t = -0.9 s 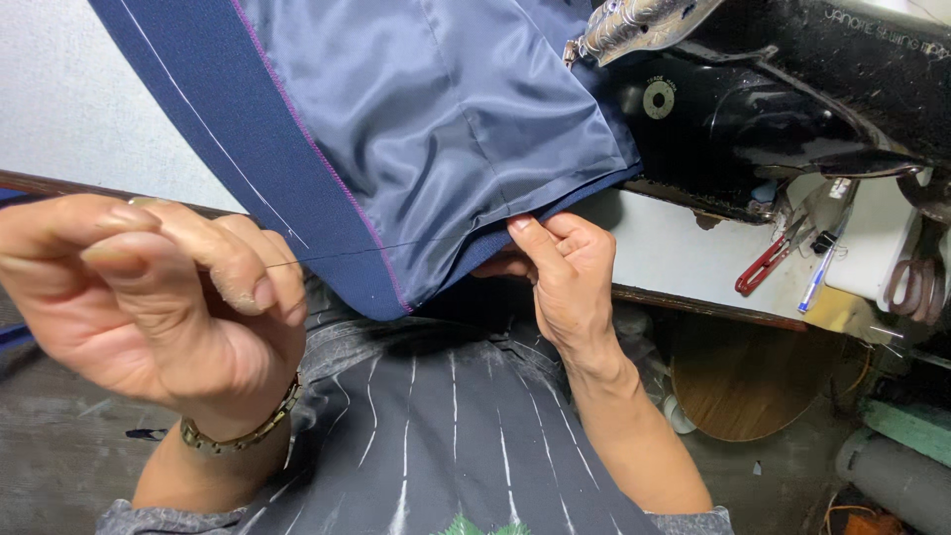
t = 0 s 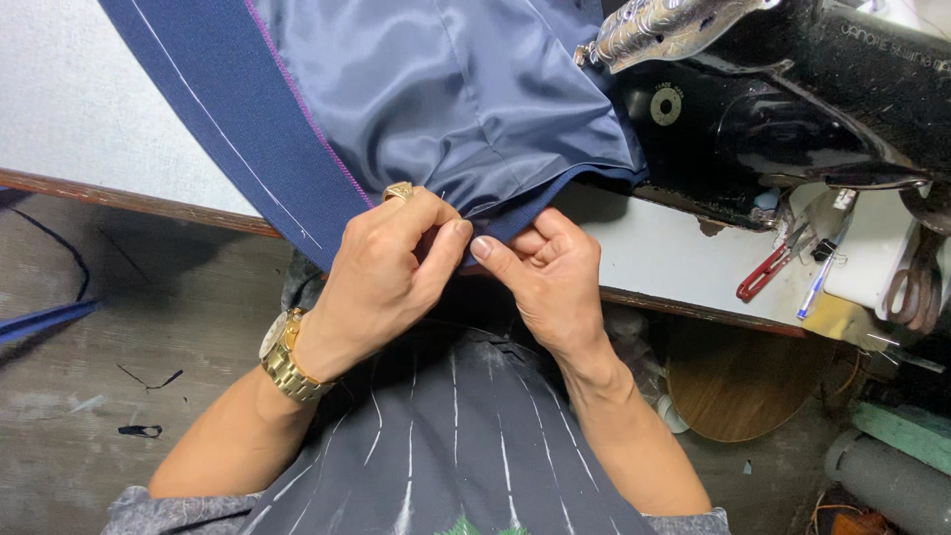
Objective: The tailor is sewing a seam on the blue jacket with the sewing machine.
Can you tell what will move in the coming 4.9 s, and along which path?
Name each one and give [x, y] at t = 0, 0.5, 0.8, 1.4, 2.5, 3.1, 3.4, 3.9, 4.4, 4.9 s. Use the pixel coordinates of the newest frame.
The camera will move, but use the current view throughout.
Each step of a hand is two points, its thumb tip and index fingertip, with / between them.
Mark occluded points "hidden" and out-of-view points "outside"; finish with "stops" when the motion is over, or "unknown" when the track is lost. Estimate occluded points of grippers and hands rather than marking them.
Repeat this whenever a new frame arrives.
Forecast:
hand sewing needle with dark thread: [470, 221] [467, 241] [470, 237] [469, 238] [482, 243] [486, 237] [491, 234] [488, 235] [496, 236] [498, 227]
left hand: [462, 222]/[447, 243] [456, 238]/[432, 261] [467, 241]/[448, 258] [453, 239]/[464, 248] [470, 256]/[466, 256] [473, 249]/[470, 252] [477, 247]/[473, 250] [474, 246]/[471, 250] [486, 254]/[486, 244] [461, 241]/[464, 252]
right hand: [475, 247]/[486, 221] [483, 238]/[502, 218] [481, 237]/[505, 216] [495, 202]/[526, 187] [508, 209]/[574, 255] [507, 210]/[563, 257] [518, 208]/[550, 257] [508, 217]/[518, 250] [507, 218]/[517, 250] [500, 229]/[509, 260]

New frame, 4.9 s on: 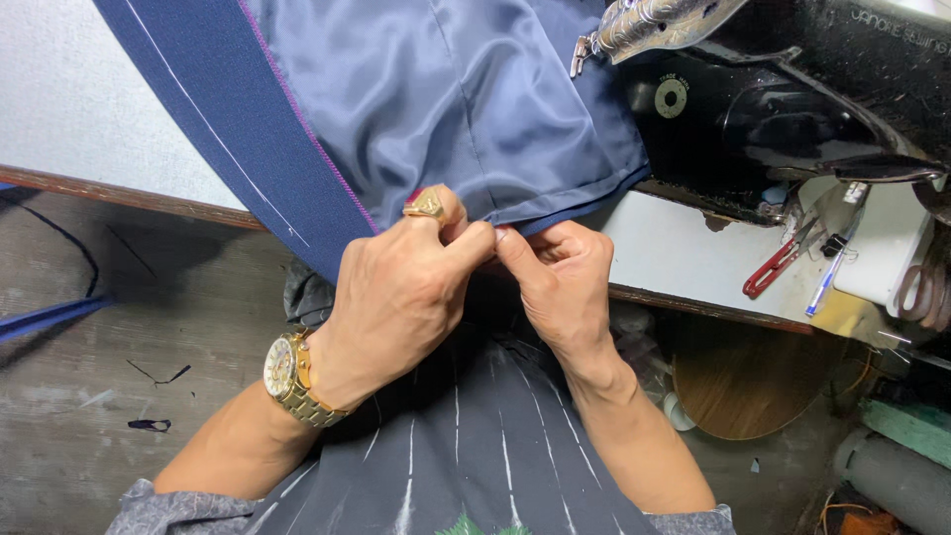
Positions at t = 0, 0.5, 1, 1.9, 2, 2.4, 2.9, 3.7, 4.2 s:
hand sewing needle with dark thread: [493, 227] [288, 249] [492, 273] [469, 245] [471, 242] [475, 238] [469, 246] [493, 240] [314, 364]
left hand: [456, 241]/[459, 252] [260, 256]/[250, 245] [466, 297]/[485, 277] [456, 255]/[444, 259] [459, 253]/[449, 253] [464, 247]/[451, 251] [456, 248]/[438, 260] [456, 249]/[472, 253] [316, 349]/[294, 362]
right hand: [496, 229]/[506, 260] [500, 220]/[550, 269] [497, 219]/[517, 262] [496, 222]/[499, 254] [495, 221]/[498, 256] [500, 221]/[497, 246] [504, 222]/[566, 269] [484, 239]/[537, 280] [494, 219]/[547, 267]

